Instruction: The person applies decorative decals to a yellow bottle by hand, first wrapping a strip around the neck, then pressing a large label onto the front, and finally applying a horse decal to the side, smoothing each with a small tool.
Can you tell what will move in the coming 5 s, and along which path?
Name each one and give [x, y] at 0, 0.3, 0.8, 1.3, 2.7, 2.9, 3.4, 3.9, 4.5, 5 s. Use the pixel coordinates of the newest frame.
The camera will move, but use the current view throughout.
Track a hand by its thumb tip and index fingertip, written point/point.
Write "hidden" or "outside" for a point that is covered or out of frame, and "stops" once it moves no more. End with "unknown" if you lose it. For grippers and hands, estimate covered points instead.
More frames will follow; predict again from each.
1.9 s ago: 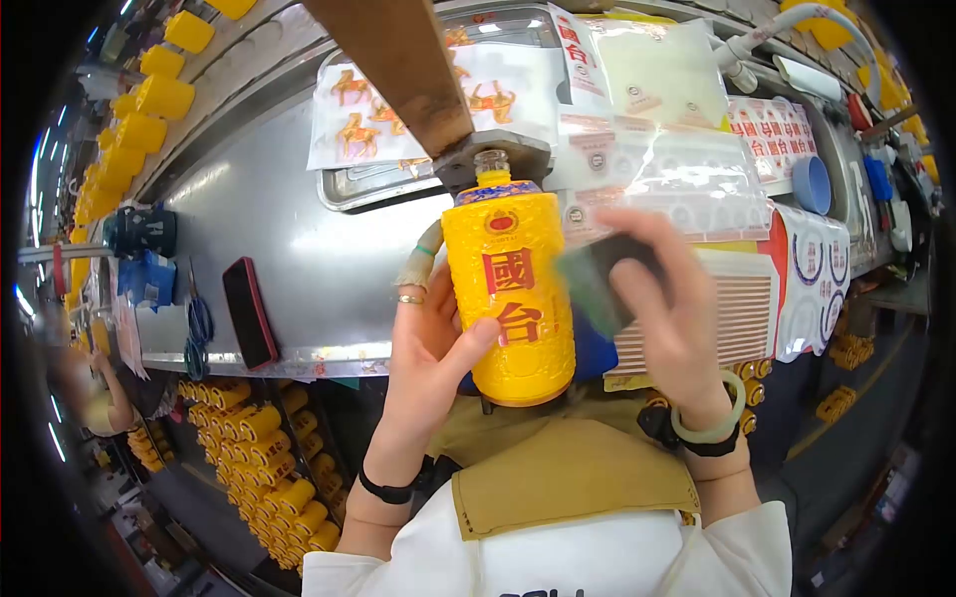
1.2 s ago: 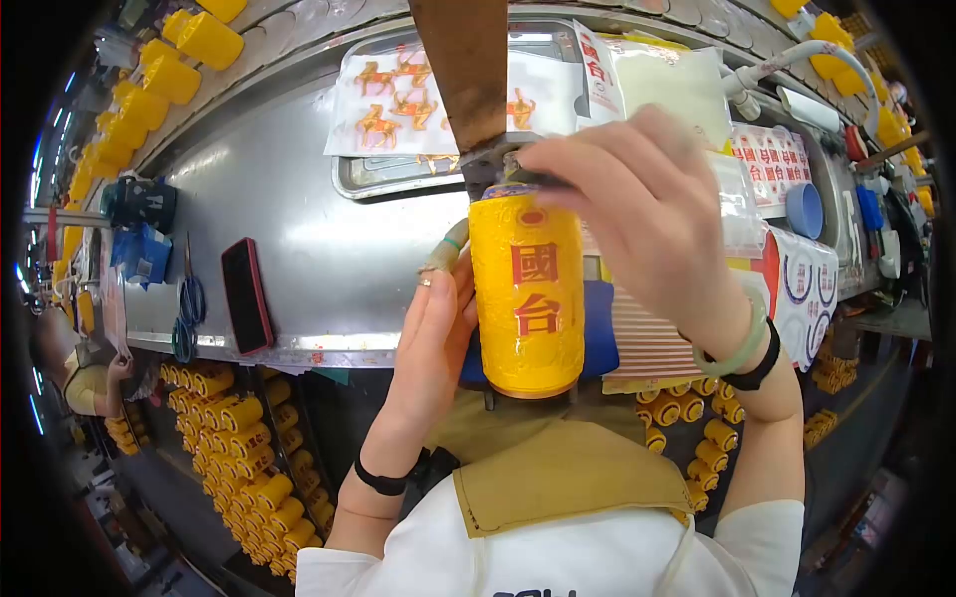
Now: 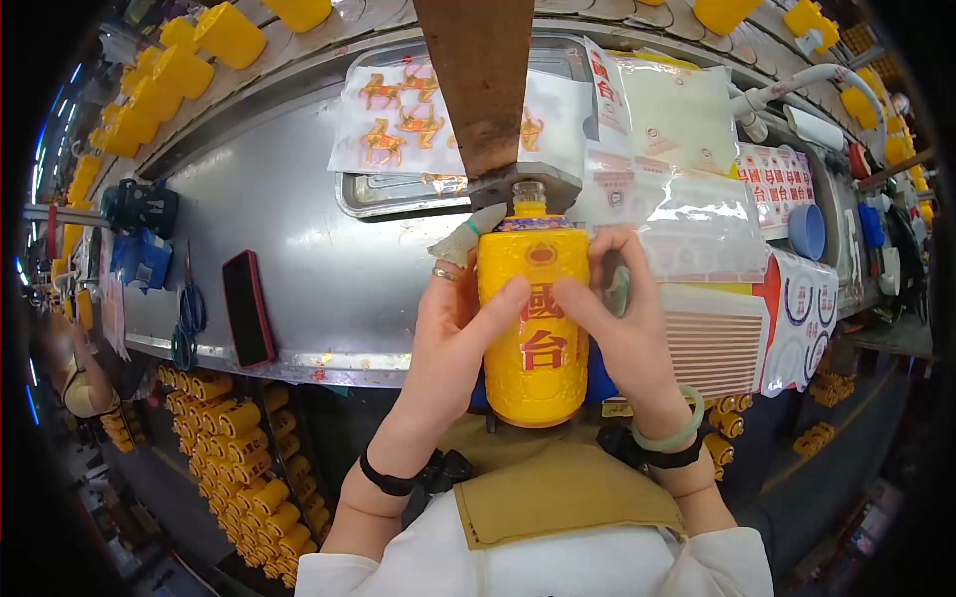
green and black scraper: [617, 287] [619, 296] [617, 328] [554, 301] [599, 334] [596, 322] [579, 339] [609, 289] [507, 384] [630, 246]
left hand: [525, 287]/[500, 218] [517, 294]/[484, 219] [536, 352]/[477, 239] [445, 302]/[471, 241] [548, 392]/[491, 312] [552, 393]/[482, 310] [533, 390]/[523, 343] [550, 399]/[481, 304] [529, 375]/[460, 283] [561, 420]/[509, 280]
right hand: [553, 292]/[586, 257] [559, 303]/[588, 269] [559, 334]/[587, 299] [605, 324]/[584, 287] [621, 337]/[614, 314] [621, 340]/[610, 318] [617, 358]/[603, 327] [623, 321]/[632, 285] [531, 407]/[484, 407] [656, 231]/[644, 188]

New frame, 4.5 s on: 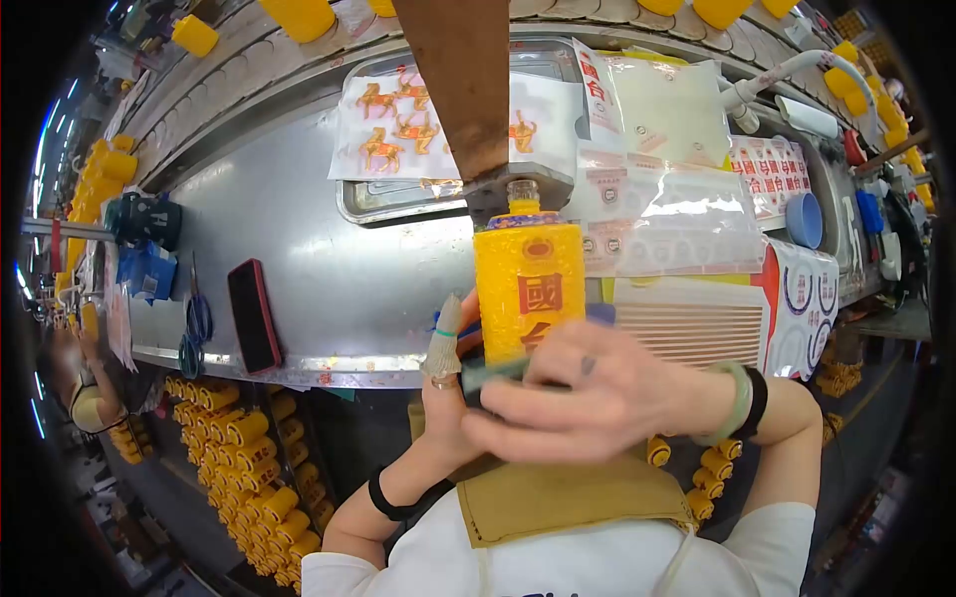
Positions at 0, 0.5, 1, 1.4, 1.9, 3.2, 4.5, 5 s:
green and black scraper: [505, 375] [620, 237] [634, 268] [614, 283] [606, 281] [540, 258] [690, 300] [653, 225]
left hand: [527, 368]/[459, 283] [560, 410]/[504, 275] [564, 379]/[544, 292] [500, 298]/[471, 229] [516, 280]/[483, 214] [362, 283]/[414, 230] [557, 463]/[550, 354] [494, 446]/[477, 281]
right hand: [530, 398]/[483, 397] [644, 222]/[630, 182] [590, 267]/[595, 235] [561, 285]/[572, 222] [552, 286]/[564, 224] [552, 330]/[530, 326] [666, 283]/[669, 273] [666, 228]/[639, 191]

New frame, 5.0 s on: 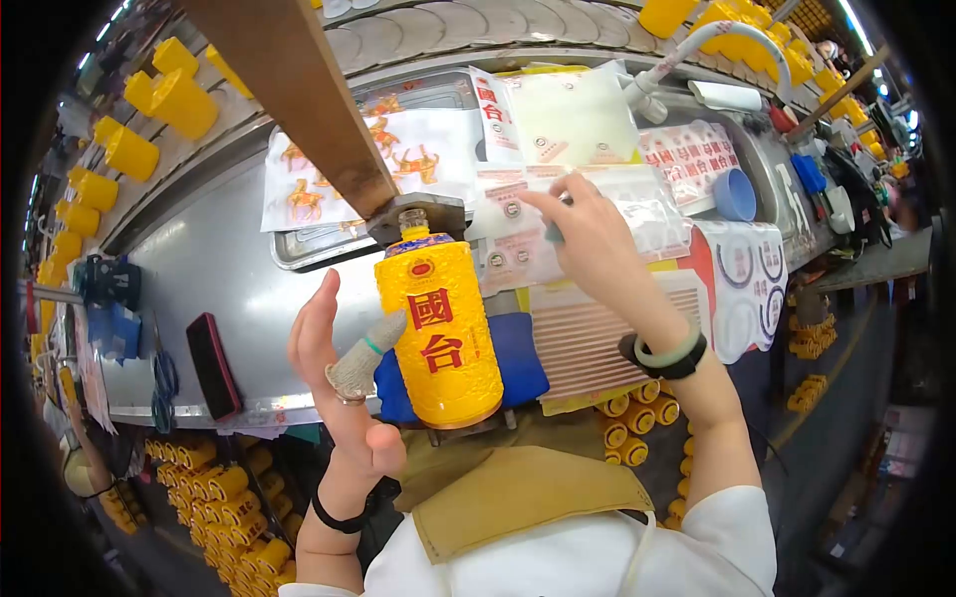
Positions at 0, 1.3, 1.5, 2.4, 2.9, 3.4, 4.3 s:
green and black scraper: [554, 230] hidden hidden [524, 394] [523, 363] stops
left hand: [382, 441]/[372, 304] [330, 430]/[304, 300] [324, 424]/[321, 316] [463, 411]/[395, 318] [453, 420]/[382, 314] [464, 417]/[388, 322] unknown
right hand: [569, 230]/[535, 200] [670, 180]/[681, 180] [674, 177]/[684, 178] [483, 389]/[494, 381] [468, 371]/[489, 347] stops

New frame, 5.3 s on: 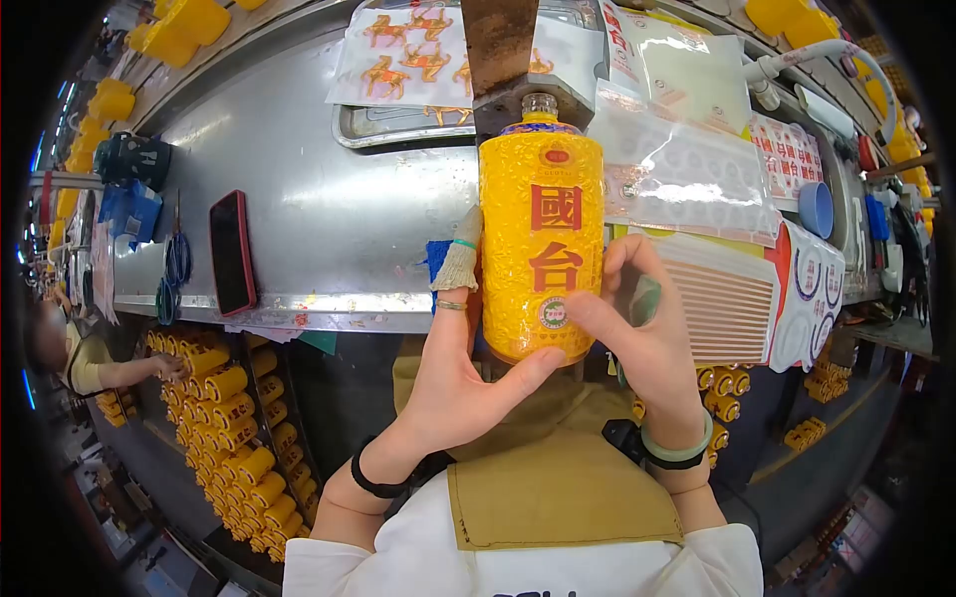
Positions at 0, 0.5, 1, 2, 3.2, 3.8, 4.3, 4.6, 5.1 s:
green and black scraper: [642, 300] [652, 257] [549, 318] [619, 384] [637, 365] [629, 369] [614, 383] [592, 392] [626, 347]
round emblem decal: [554, 313] [556, 313] [552, 313] [545, 313] [592, 306] [591, 306] [589, 307] [566, 312] [538, 314]
left hand: [552, 360]/[481, 223] [555, 357]/[485, 224] [561, 354]/[503, 243] [541, 348]/[485, 249] [570, 366]/[488, 227] [560, 362]/[483, 232] [546, 345]/[491, 244] [543, 346]/[480, 243] [524, 343]/[489, 261]
right hand: [565, 306]/[599, 279] [645, 267]/[665, 204] [610, 296]/[573, 251] [638, 349]/[639, 326] [653, 339]/[649, 323] [641, 347]/[642, 328] [620, 355]/[626, 343] [608, 362]/[612, 350] [642, 327]/[641, 320]

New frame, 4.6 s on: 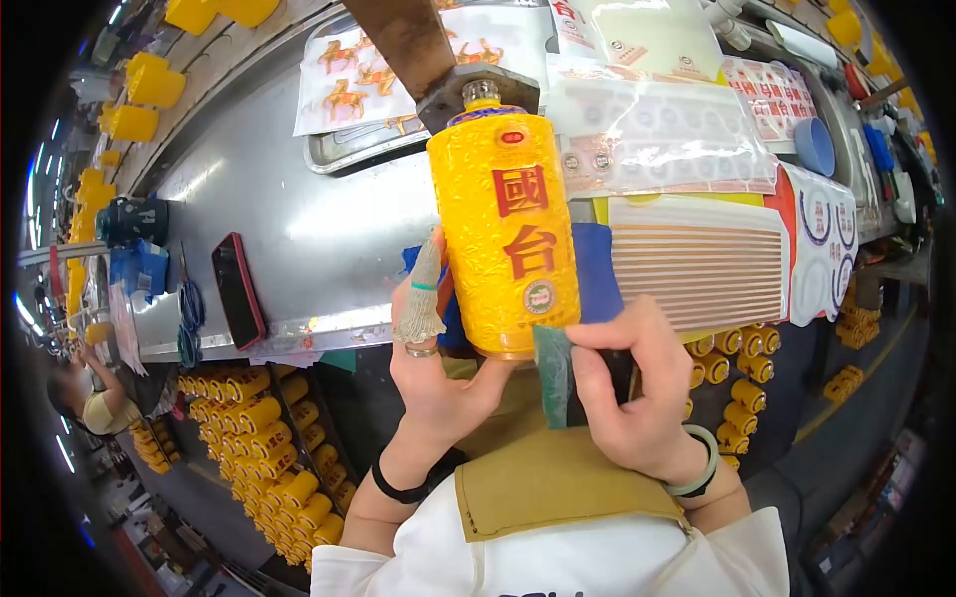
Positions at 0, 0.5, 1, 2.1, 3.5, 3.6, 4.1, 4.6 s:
green and black scraper: [574, 378] [614, 324] [634, 315] [571, 322] [577, 338] [546, 392] [521, 219] [595, 118]
round emblem decal: [541, 297] [511, 303] hidden [555, 290] [493, 302] [493, 303] [494, 302] [561, 289]
left hand: [527, 335]/[437, 242] [507, 335]/[446, 259] [533, 345]/[538, 318] [522, 341]/[427, 254] [496, 334]/[434, 252] [495, 333]/[437, 253] [508, 323]/[437, 245] [499, 327]/[465, 279]
right hand: [588, 344]/[587, 331] [629, 301]/[627, 293] [644, 282]/[638, 265] [581, 396]/[541, 394] [582, 406]/[556, 409] [576, 409]/[548, 410] [560, 306]/[516, 291] [610, 129]/[612, 101]

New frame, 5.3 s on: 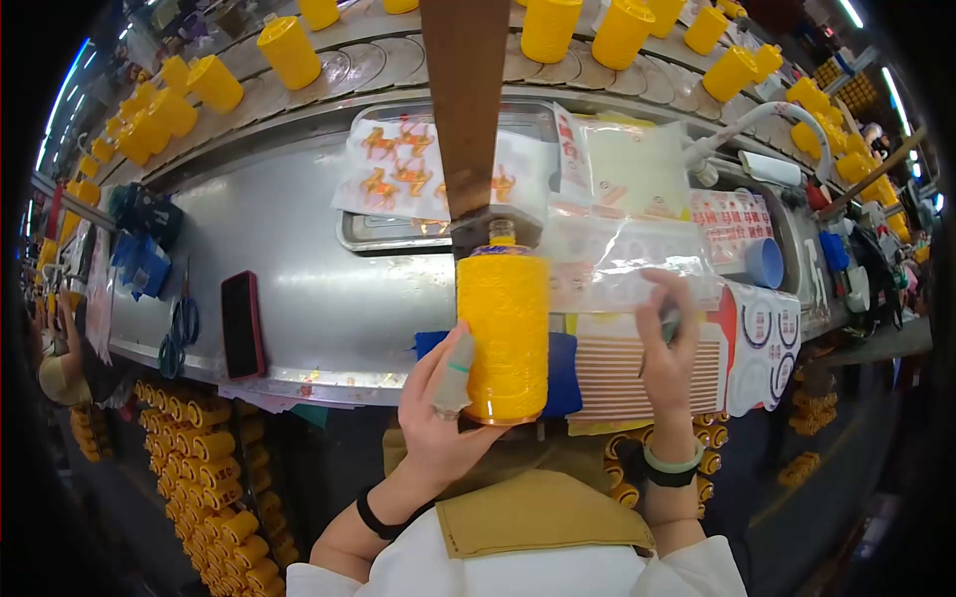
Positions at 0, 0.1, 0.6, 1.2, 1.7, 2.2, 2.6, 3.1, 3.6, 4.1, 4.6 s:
green and black scraper: [668, 322] [639, 308] hidden hidden [613, 241] [598, 301] [575, 316] stops
left hand: [526, 410]/[468, 333] [518, 408]/[470, 332] [498, 407]/[476, 341] [505, 406]/[468, 329] [511, 409]/[465, 319] [485, 323]/[460, 268] [491, 326]/[469, 269] [476, 316]/[461, 266] [496, 348]/[462, 274] [504, 354]/[459, 272] [483, 347]/[453, 280]
right hand: [637, 307]/[642, 277] [618, 294]/[612, 272] [547, 168]/[520, 165] [523, 127]/[537, 118] [569, 291]/[554, 289] [549, 307]/[558, 277] [524, 314]/[544, 302] [529, 319]/[547, 307] [526, 321]/[543, 303] [529, 322]/[545, 303] [533, 316]/[546, 301]

